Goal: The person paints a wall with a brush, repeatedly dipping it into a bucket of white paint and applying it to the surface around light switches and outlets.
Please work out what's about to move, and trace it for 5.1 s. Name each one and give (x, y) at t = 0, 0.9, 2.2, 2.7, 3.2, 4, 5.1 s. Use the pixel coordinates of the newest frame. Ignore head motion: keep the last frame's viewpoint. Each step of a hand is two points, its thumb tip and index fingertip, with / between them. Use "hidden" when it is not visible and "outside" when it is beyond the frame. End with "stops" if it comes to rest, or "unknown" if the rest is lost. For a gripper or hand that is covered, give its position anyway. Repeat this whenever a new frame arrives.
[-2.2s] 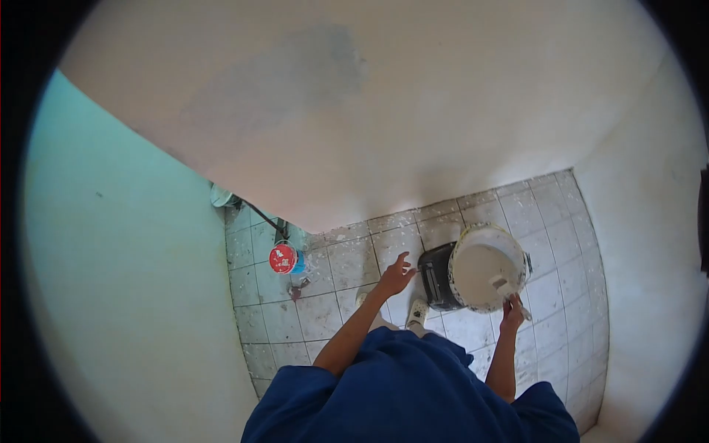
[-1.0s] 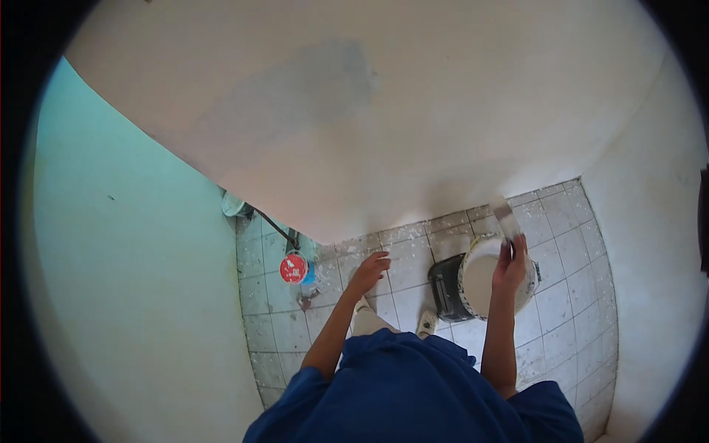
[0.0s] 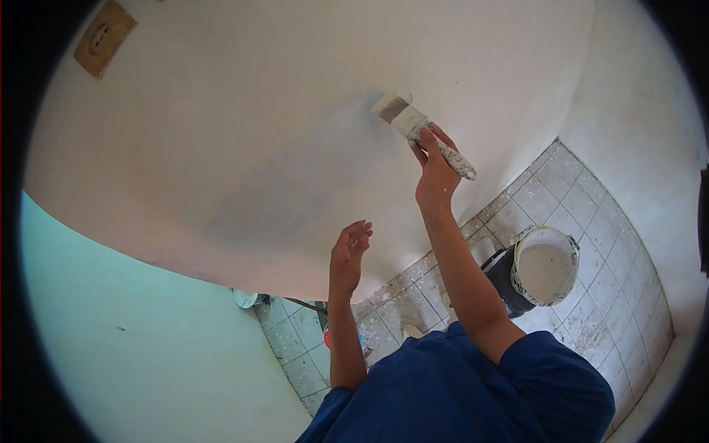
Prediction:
paint brush: (421, 131) (425, 155) (421, 160) (416, 176) (396, 120) (378, 175) (327, 187)
left hand: (363, 235)/(365, 221) (365, 231)/(367, 219) (365, 236)/(365, 223) (357, 241)/(357, 229) (353, 237)/(355, 226) (333, 252)/(333, 240) (314, 270)/(316, 258)
right hand: (427, 131)/(431, 126) (431, 156)/(434, 151) (427, 162)/(432, 159) (422, 176)/(426, 174) (401, 124)/(409, 121) (387, 177)/(392, 173) (332, 191)/(338, 184)

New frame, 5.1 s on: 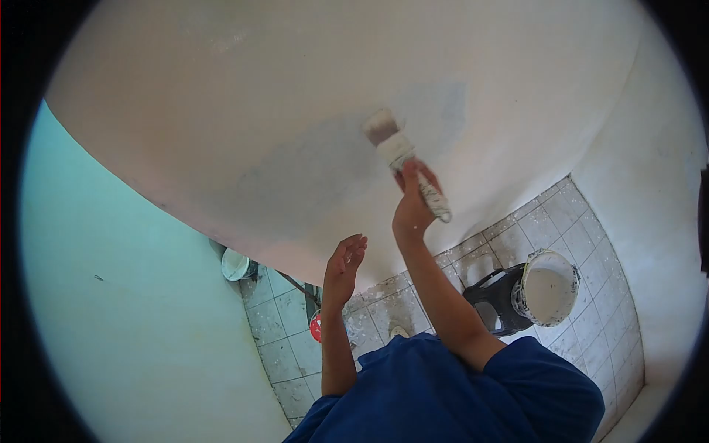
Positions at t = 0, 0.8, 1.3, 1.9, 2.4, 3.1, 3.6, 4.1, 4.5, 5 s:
paint brush: (403, 162) (397, 177) (378, 187) (348, 182) (333, 188) (341, 244) (325, 248) (332, 258) (401, 227) (375, 261)
left hand: (360, 249)/(360, 237) (341, 269)/(342, 256) (334, 272)/(335, 258) (328, 274)/(329, 260) (317, 276)/(318, 263) (294, 288)/(295, 276) (287, 293)/(288, 282) (279, 300)/(280, 289) (308, 302)/(307, 292) (307, 296)/(308, 285)
right hand: (411, 167)/(414, 162) (400, 186)/(403, 181) (385, 193)/(388, 187) (353, 195)/(355, 190) (336, 197)/(339, 193) (341, 248)/(343, 244) (325, 252)/(327, 248) (334, 260)/(337, 256) (416, 230)/(416, 220) (388, 258)/(385, 256)

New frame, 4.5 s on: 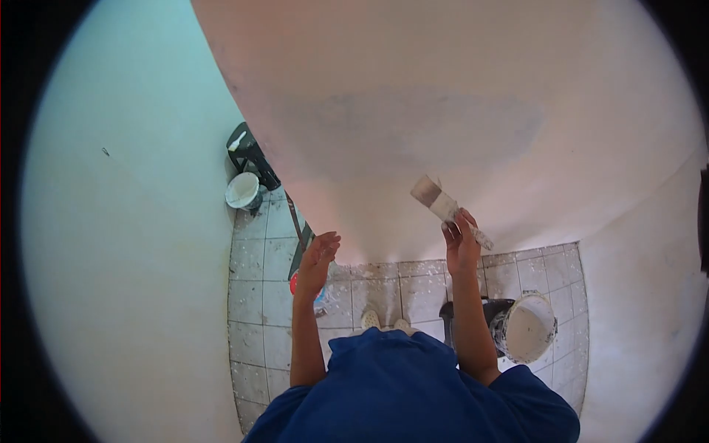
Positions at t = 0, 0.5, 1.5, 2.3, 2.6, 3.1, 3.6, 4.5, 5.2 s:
paint brush: (448, 210) (410, 232) (338, 169) (298, 165) (307, 216) (333, 246) (485, 377) (524, 335) (560, 328)
left hand: (334, 245)/(335, 235) (336, 238)/(338, 229) (291, 212)/(301, 204) (269, 208)/(278, 202) (254, 209)/(262, 203) (265, 216)/(273, 210) (379, 259)/(387, 255) (508, 345)/(512, 329) (519, 313)/(516, 303)
right hand: (461, 218)/(462, 210) (425, 233)/(421, 231) (344, 178)/(348, 173) (304, 171)/(310, 163) (311, 211)/(314, 206) (337, 243)/(337, 240) (485, 389)/(488, 384) (523, 335)/(523, 334) (566, 334)/(564, 330)

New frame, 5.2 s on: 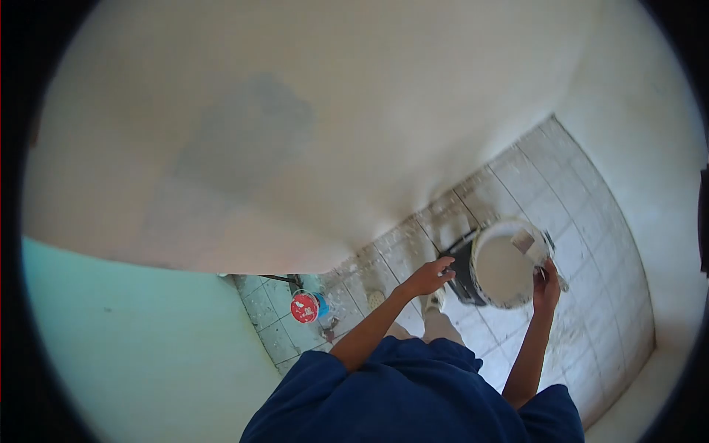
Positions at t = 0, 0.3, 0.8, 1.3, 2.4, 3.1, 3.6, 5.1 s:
paint brush: (539, 257) (430, 176) (307, 141) (319, 162) (295, 134) (207, 77) (162, 60) (527, 302)
left hand: (454, 274)/(451, 259) (357, 237)/(358, 225) (278, 221)/(283, 207) (281, 217)/(287, 204) (275, 223)/(281, 211) (258, 218)/(264, 201) (260, 226)/(263, 211) (477, 272)/(465, 258)
right hand: (550, 263)/(547, 256) (452, 186)/(449, 174) (312, 143)/(322, 137) (323, 162)/(331, 158) (304, 141)/(313, 133) (210, 77)/(222, 72) (159, 55)/(177, 44) (531, 301)/(530, 300)

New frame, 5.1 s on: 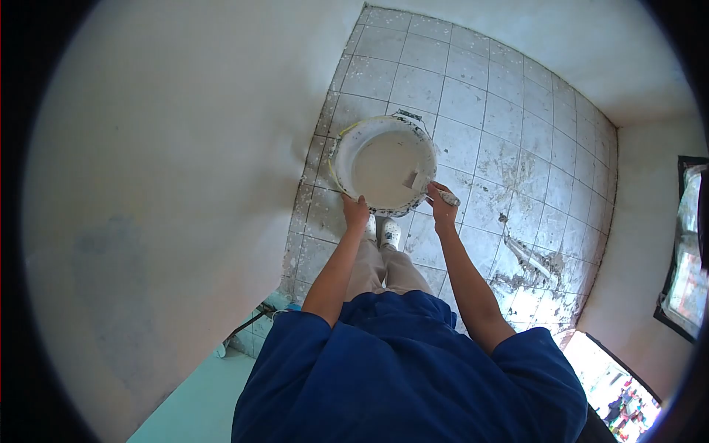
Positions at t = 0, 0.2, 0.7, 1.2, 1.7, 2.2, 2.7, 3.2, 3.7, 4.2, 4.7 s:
paint brush: (429, 188) (427, 187) (430, 150) (430, 128) (439, 112) (455, 81) (457, 78) (441, 63) (416, 72) (440, 73) (455, 74)
large paint bucket with yellow handle: (384, 165) (385, 162) (399, 123) (404, 107) (411, 93) (417, 71) stops
black plastic stool: hidden hidden (400, 171) (394, 144) (389, 120) (384, 99) (384, 106) (384, 113) (384, 120) stops
left hand: (363, 197)/(344, 193) (364, 196)/(344, 187) (379, 156)/(360, 147) (389, 139)/(376, 130) (398, 124)/(383, 119) (410, 98)/(392, 96) (408, 91)/(395, 92) (402, 85)/(390, 85) (393, 73)/(374, 61) stops
right hand: (430, 186)/(431, 183) (428, 184)/(429, 182) (431, 149)/(432, 149) (429, 128)/(432, 128) (438, 112)/(441, 113) (454, 79)/(456, 80) (457, 77)/(456, 78) (440, 64)/(440, 64) (415, 73)/(415, 72) (440, 77)/(440, 73) (455, 77)/(455, 74)

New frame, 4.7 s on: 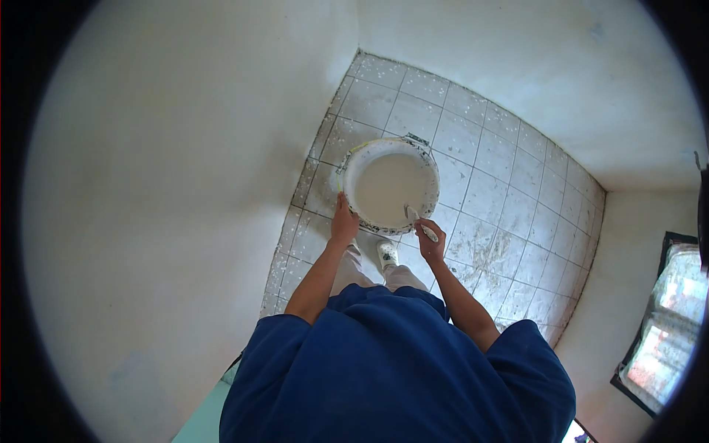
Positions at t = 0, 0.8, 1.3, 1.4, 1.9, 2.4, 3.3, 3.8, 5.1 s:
paint brush: (419, 221) (424, 191) (164, 249) (107, 307) hidden hidden hidden hidden hidden
left hand: (356, 213)/(340, 192) (300, 272)/(290, 260) (207, 379)/(197, 364) (189, 394)/(180, 380) (138, 432)/(126, 423) (138, 433)/(128, 427) (142, 437)/(133, 432) (146, 440)/(137, 435) (133, 431)/(126, 425)
right hand: (417, 226)/(418, 222) (438, 196)/(430, 186) (191, 246)/(172, 224) (112, 312)/(98, 287) unknown

